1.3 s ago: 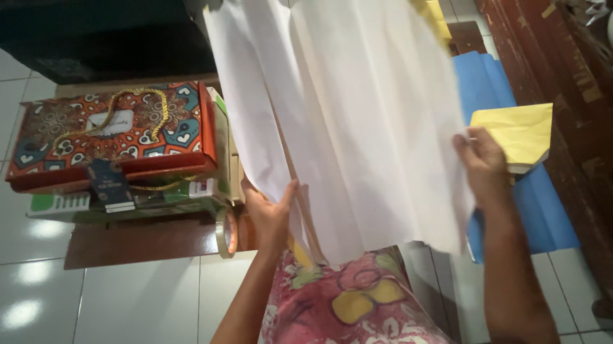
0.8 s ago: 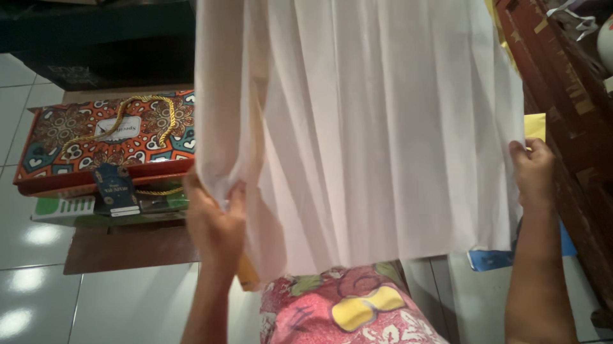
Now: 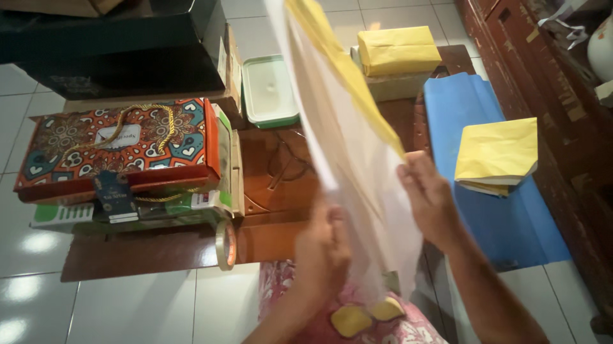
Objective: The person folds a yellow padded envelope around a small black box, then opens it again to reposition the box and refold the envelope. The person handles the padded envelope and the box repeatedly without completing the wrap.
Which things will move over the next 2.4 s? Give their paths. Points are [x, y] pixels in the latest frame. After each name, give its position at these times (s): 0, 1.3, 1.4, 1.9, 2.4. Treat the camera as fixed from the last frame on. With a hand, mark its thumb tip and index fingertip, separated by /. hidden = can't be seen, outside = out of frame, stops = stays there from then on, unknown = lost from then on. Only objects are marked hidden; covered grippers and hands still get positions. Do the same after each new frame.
large yellow wrapping paper with white backing: [352, 143] [345, 168] [347, 170] [349, 187] [350, 189]
left hand: [339, 214]/[327, 184] [293, 192]/[296, 188] [294, 193]/[288, 182] [327, 176]/[302, 155] [320, 195]/[303, 173]
right hand: [404, 172]/[403, 174] [407, 186]/[397, 180] [405, 189]/[396, 185] [390, 185]/[389, 192] [402, 181]/[399, 183]

